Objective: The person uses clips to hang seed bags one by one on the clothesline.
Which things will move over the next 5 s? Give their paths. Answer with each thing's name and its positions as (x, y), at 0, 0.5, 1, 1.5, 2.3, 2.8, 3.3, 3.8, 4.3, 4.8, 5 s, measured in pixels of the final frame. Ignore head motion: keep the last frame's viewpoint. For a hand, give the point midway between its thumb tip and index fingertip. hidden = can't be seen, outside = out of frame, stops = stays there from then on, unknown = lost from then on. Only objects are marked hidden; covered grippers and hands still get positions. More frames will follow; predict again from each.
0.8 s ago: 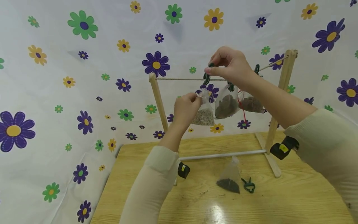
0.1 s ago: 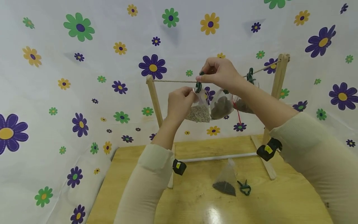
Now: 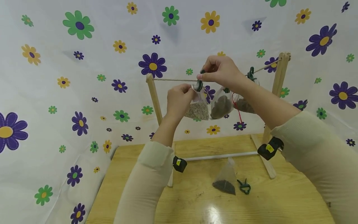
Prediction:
mesh bag of pale seeds: (198, 108) (198, 110) (200, 108) (202, 106) (204, 113) stops
left hand: (188, 93) (190, 96) (189, 94) (190, 92) (193, 99) (190, 113) (199, 141) (206, 160) (210, 169) (216, 168) (216, 168)
right hand: (195, 79) (193, 84) (193, 83) (196, 78) (198, 89) (204, 100) (208, 131) (212, 150) (218, 161) (227, 171) (231, 175)

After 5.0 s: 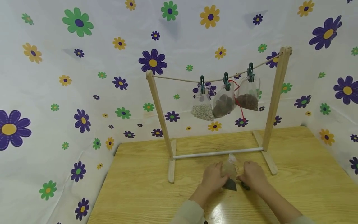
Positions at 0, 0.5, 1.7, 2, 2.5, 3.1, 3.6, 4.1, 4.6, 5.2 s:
mesh bag of black seeds: (230, 176) (228, 178) (225, 184) (217, 187) (207, 186) (195, 170) (187, 151) (186, 128) (182, 113) (182, 105)
green clip: (245, 185) (244, 184) (245, 170) (243, 166) (240, 156) (236, 150) (228, 133) (214, 117) (204, 84) (183, 73)
left hand: (217, 164) (218, 172) (214, 177) (208, 177) (199, 173) (188, 157) (179, 141) (176, 119) (170, 102) (172, 96)
right hand: (232, 171) (232, 176) (233, 167) (229, 164) (226, 156) (223, 147) (217, 132) (204, 117) (194, 89) (175, 74)

